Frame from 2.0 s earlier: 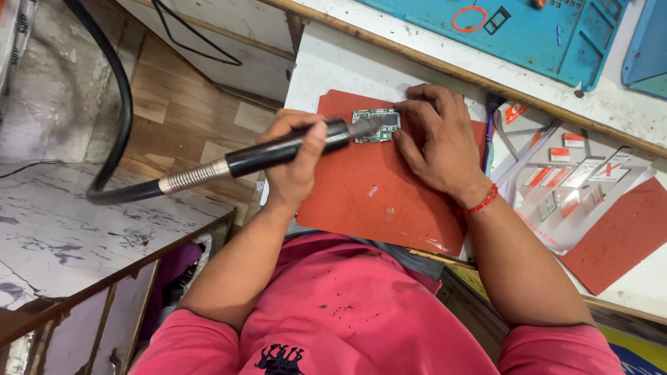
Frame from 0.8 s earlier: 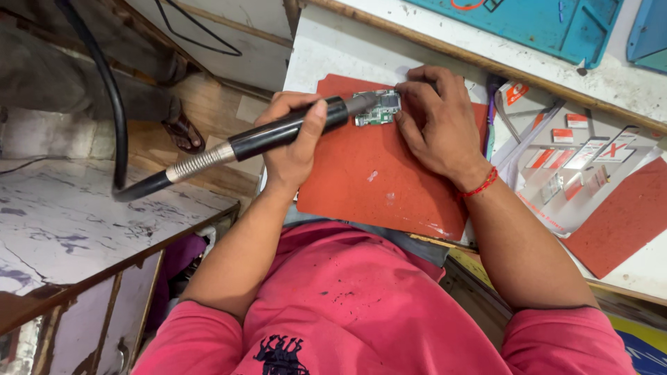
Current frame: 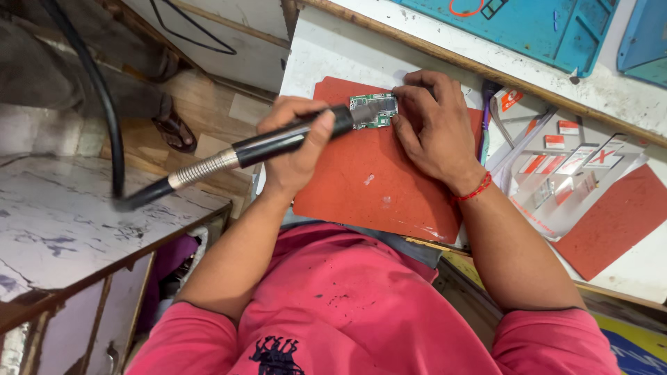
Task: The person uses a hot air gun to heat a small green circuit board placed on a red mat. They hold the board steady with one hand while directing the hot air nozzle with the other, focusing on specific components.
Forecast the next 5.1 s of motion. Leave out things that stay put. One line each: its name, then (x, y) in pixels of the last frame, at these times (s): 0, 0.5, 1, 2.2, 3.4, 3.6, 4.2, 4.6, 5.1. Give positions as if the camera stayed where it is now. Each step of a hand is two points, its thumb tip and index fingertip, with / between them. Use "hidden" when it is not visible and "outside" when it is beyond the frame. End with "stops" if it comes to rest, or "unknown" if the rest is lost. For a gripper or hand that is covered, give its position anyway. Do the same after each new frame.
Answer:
small green circuit board: (373, 110) (375, 110) (381, 109) (381, 109) (386, 107) (386, 107) (377, 109) stops
left hand: (328, 119)/(321, 111) (328, 127)/(325, 118) (322, 124)/(320, 115) (326, 118)/(322, 111) (334, 119)/(333, 113) (317, 117)/(318, 110) (313, 107)/(310, 102) (320, 120)/(316, 112) (320, 114)/(314, 106)

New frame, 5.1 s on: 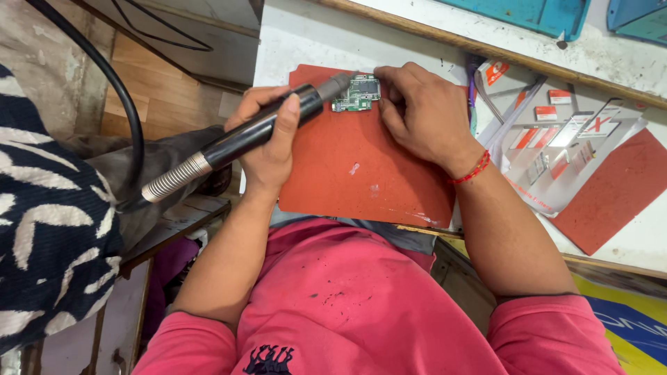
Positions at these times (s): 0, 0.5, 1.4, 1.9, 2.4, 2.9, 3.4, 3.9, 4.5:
left hand: (294, 104)/(288, 96) (292, 100)/(286, 92) (291, 98)/(287, 90) (290, 99)/(285, 90) (282, 92)/(278, 83) (292, 97)/(286, 90) (296, 98)/(288, 90) (306, 105)/(297, 96) (294, 97)/(288, 92)

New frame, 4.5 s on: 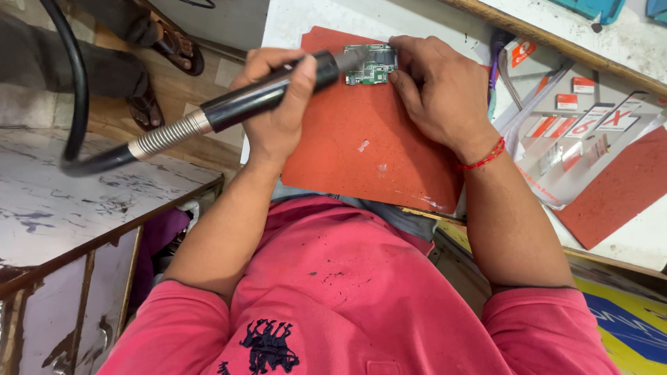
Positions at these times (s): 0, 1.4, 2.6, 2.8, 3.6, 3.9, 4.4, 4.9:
left hand: (309, 67)/(302, 61) (311, 74)/(305, 67) (306, 66)/(298, 63) (309, 67)/(301, 62) (323, 82)/(314, 71) (319, 73)/(310, 66) (314, 69)/(306, 62) (309, 67)/(301, 60)

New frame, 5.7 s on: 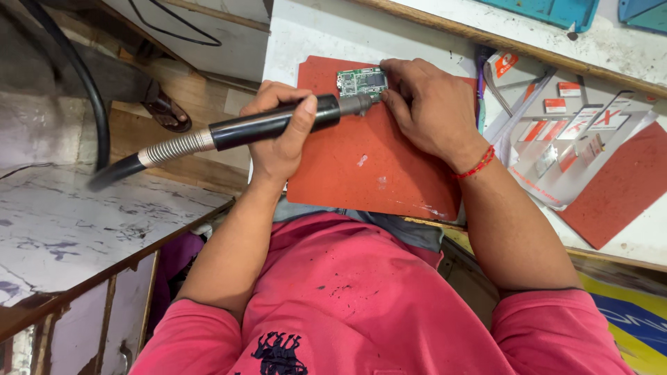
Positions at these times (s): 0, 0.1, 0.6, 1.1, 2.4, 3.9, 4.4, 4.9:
left hand: (313, 102)/(308, 99) (306, 94)/(301, 93) (311, 95)/(304, 91) (310, 103)/(305, 97) (314, 95)/(307, 93) (312, 95)/(305, 87) (311, 95)/(304, 88) (301, 85)/(293, 82)

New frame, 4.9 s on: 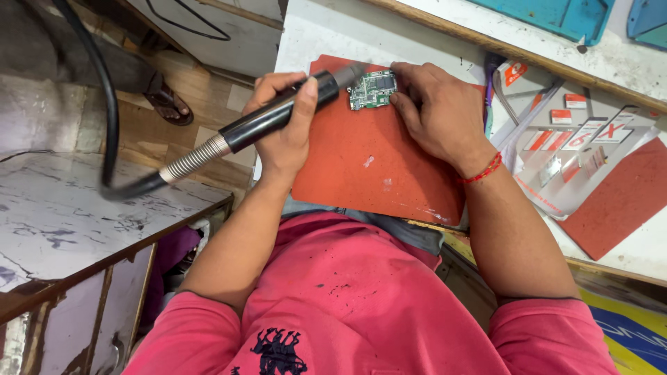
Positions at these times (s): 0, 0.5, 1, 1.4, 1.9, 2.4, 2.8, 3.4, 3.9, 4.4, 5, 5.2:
small green circuit board: (372, 90) (378, 87) (378, 85) (386, 82) (383, 87) (383, 90) (376, 89) stops
left hand: (314, 86)/(305, 83) (309, 92)/(302, 89) (322, 99)/(313, 92) (307, 87)/(302, 84) (310, 91)/(304, 87) (325, 102)/(319, 94) (318, 94)/(311, 89) (325, 100)/(318, 93) (326, 96)/(315, 86) (323, 92)/(314, 85) (332, 102)/(321, 90) (336, 106)/(325, 92)
right hand: (393, 98)/(394, 69) (401, 98)/(405, 72) (401, 96)/(399, 69) (403, 98)/(405, 64) (391, 110)/(392, 72) (411, 101)/(407, 78) (402, 100)/(406, 74) (398, 97)/(398, 70) stops

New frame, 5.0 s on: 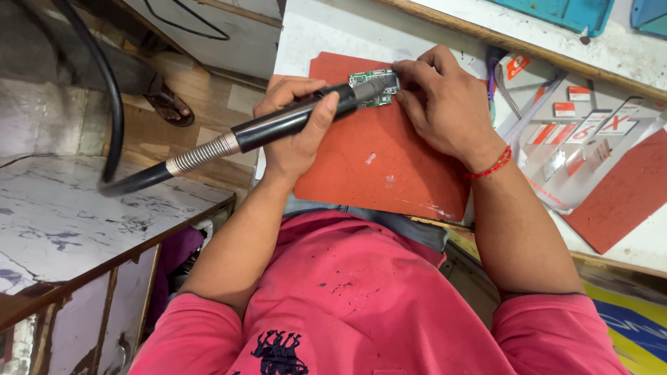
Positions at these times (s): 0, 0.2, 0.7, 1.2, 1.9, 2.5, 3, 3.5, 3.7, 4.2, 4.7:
left hand: (334, 99)/(323, 88) (338, 103)/(327, 90) (325, 91)/(316, 85) (328, 96)/(319, 89) (319, 93)/(312, 87) (335, 106)/(325, 96) (325, 101)/(318, 95) (316, 89)/(309, 88) (324, 98)/(316, 93) (319, 90)/(312, 88) (322, 93)/(313, 87)

